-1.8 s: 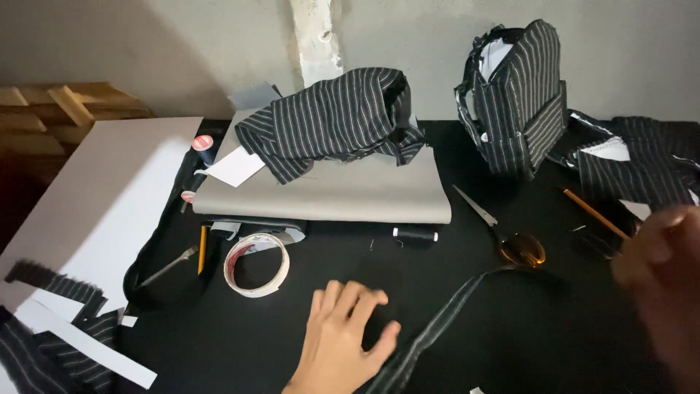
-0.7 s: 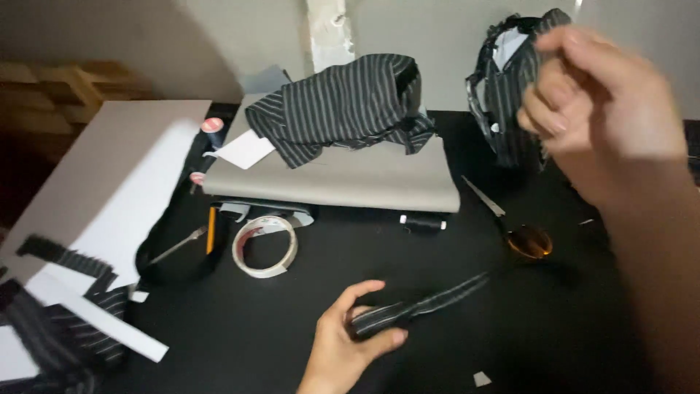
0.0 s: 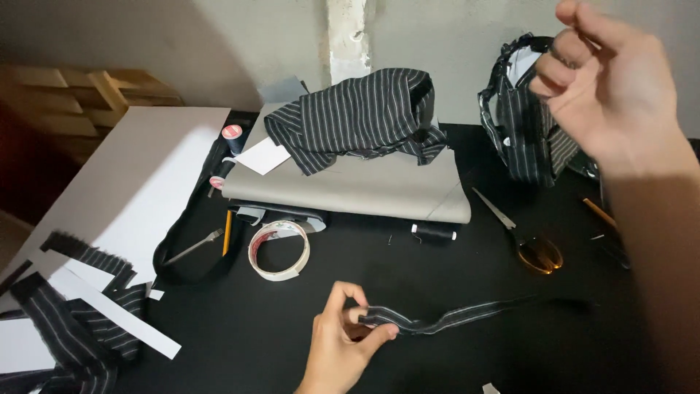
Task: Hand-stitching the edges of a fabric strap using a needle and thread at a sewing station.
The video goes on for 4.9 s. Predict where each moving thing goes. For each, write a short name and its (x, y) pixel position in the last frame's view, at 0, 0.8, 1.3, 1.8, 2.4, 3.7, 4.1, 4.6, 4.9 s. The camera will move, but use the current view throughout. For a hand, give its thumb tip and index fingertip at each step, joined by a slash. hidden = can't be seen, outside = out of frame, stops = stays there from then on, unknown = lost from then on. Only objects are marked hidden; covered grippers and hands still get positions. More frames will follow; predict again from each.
black pinstriped fabric strap: (454, 317) (422, 310) (412, 316) (426, 294) (429, 292) (435, 287) stops
sewing needle with thread: hidden hidden hidden (421, 307) (426, 307) (436, 303) stops
left hand: (397, 327)/(368, 310) (333, 317)/(313, 326) (364, 325)/(358, 318) (391, 323)/(374, 306) (391, 284)/(394, 286) (387, 289)/(388, 292) (397, 299)/(378, 294) (395, 291)/(391, 292) (393, 293)/(378, 287)
right hand: (579, 10)/(569, 17) (644, 74)/(618, 61) (411, 290)/(409, 299) (433, 311)/(430, 306) (434, 307)/(432, 300) (443, 303)/(438, 297) stops

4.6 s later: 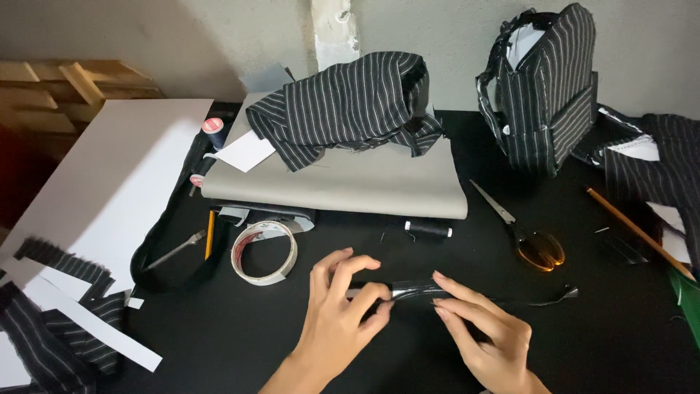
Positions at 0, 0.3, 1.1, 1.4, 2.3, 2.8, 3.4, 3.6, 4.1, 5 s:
black pinstriped fabric strap: (432, 291) (432, 290) (424, 294) (424, 293) (424, 297) (427, 296) (417, 304) (416, 304) (415, 305) (421, 298)
sewing needle with thread: (432, 305) (432, 305) (424, 312) (422, 312) (420, 318) (422, 318) (415, 331) (415, 333) (411, 340) (414, 325)
left hand: (387, 297)/(382, 298) (385, 298)/(369, 293) (386, 296)/(392, 299) (390, 291)/(387, 298) (381, 290)/(377, 300) (373, 284)/(376, 298) (377, 298)/(366, 298) (378, 299)/(366, 301) (372, 282)/(375, 290) (370, 281)/(360, 289)
right hand: (439, 307)/(434, 300) (439, 308)/(434, 297) (431, 316)/(428, 305) (430, 316)/(428, 306) (430, 317)/(428, 318) (429, 320)/(428, 317) (424, 330)/(419, 329) (422, 331)/(416, 328) (419, 331)/(415, 337) (423, 323)/(420, 324)

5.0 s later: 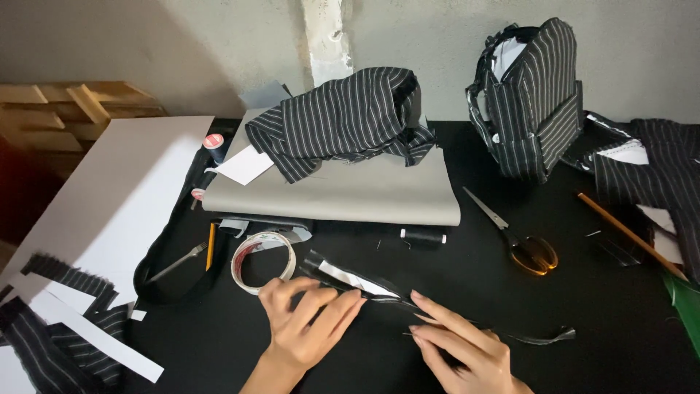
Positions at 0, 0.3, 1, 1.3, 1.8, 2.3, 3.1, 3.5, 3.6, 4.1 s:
black pinstriped fabric strap: (413, 308) (414, 304) (433, 316) (433, 318) (433, 315) stops
left hand: (364, 291)/(354, 300) (371, 299)/(367, 308) (369, 316)/(363, 309) (367, 313)/(362, 295) (382, 342)/(379, 297) (372, 320)/(371, 315) (373, 318)/(371, 314) (365, 310)/(366, 315) stops

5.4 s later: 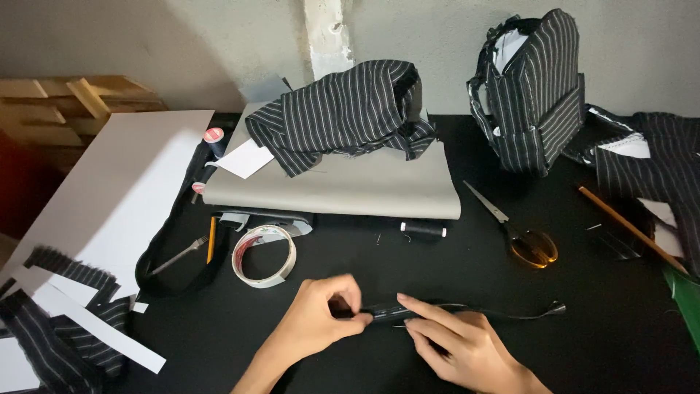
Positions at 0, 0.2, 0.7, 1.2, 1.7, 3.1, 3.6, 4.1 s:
black pinstriped fabric strap: (435, 308) (434, 302) (431, 316) (453, 311) (441, 299) (416, 289) (415, 277) (419, 281)
sewing needle with thread: (399, 326) (401, 327) (396, 353) (394, 347) hidden hidden (386, 326) (387, 324)
left hand: (367, 320)/(351, 316) (371, 316)/(344, 298) (381, 322)/(351, 303) (389, 318)/(377, 301) (384, 308)/(375, 310) (380, 302)/(380, 304) (387, 297)/(383, 304) (392, 303)/(387, 309)
right hand: (413, 328)/(414, 331) (414, 327)/(413, 330) (408, 348)/(404, 344) (406, 347)/(402, 343) (420, 326)/(409, 332) (430, 302)/(417, 297) (399, 337)/(400, 335) (398, 331)/(398, 335)

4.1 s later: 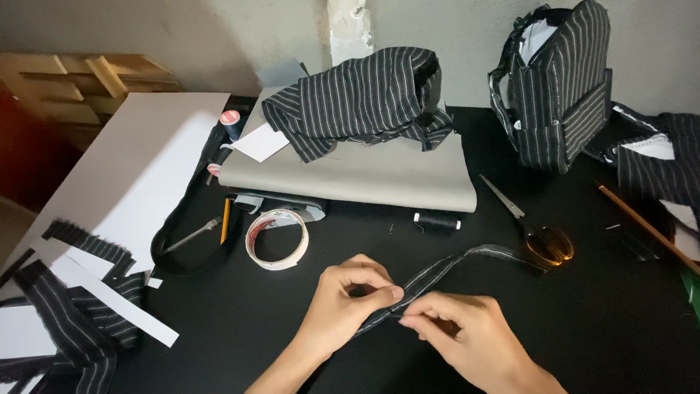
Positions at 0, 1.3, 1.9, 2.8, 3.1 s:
black pinstriped fabric strap: (431, 274) (434, 292) (468, 301) (487, 297) (497, 298)
left hand: (403, 293)/(397, 299) (405, 301)/(404, 303) (391, 296)/(395, 296) (363, 292)/(355, 307) (360, 278)/(324, 300)
right hand: (407, 321)/(407, 326) (442, 324)/(442, 330) (430, 318)/(431, 313) (455, 321)/(468, 324) (475, 355)/(468, 329)

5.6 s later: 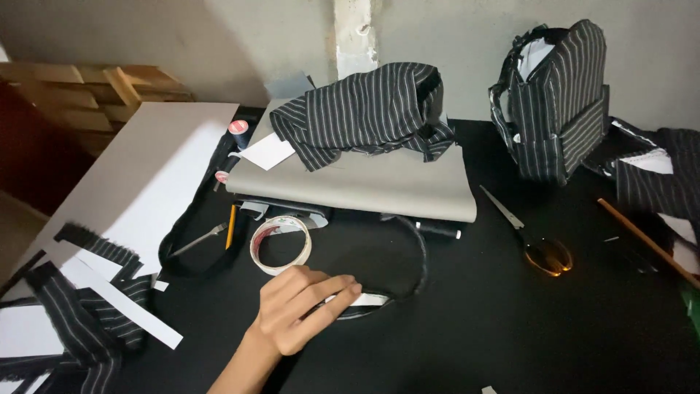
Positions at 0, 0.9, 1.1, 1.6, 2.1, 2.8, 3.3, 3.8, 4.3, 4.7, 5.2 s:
black pinstriped fabric strap: (416, 289) (446, 280) (450, 284) (442, 290) (439, 292) (446, 289) (437, 296) (435, 299) (438, 289) stops
left hand: (351, 292)/(355, 287) (343, 284)/(348, 278) (311, 264)/(335, 261) (372, 280)/(374, 283) (383, 290)/(384, 293) (372, 283)/(386, 271) (395, 317)/(398, 313) (397, 318)/(398, 315) (409, 332)/(387, 292) (403, 311)/(391, 309) (392, 302)/(382, 293)
right hand: (636, 189)/(587, 193) (452, 311)/(451, 301) (452, 312)/(453, 302) (448, 314)/(445, 299) (446, 317)/(442, 302) (456, 310)/(449, 298) (445, 318)/(436, 307) (440, 319)/(433, 311) (447, 307)/(440, 300) stops

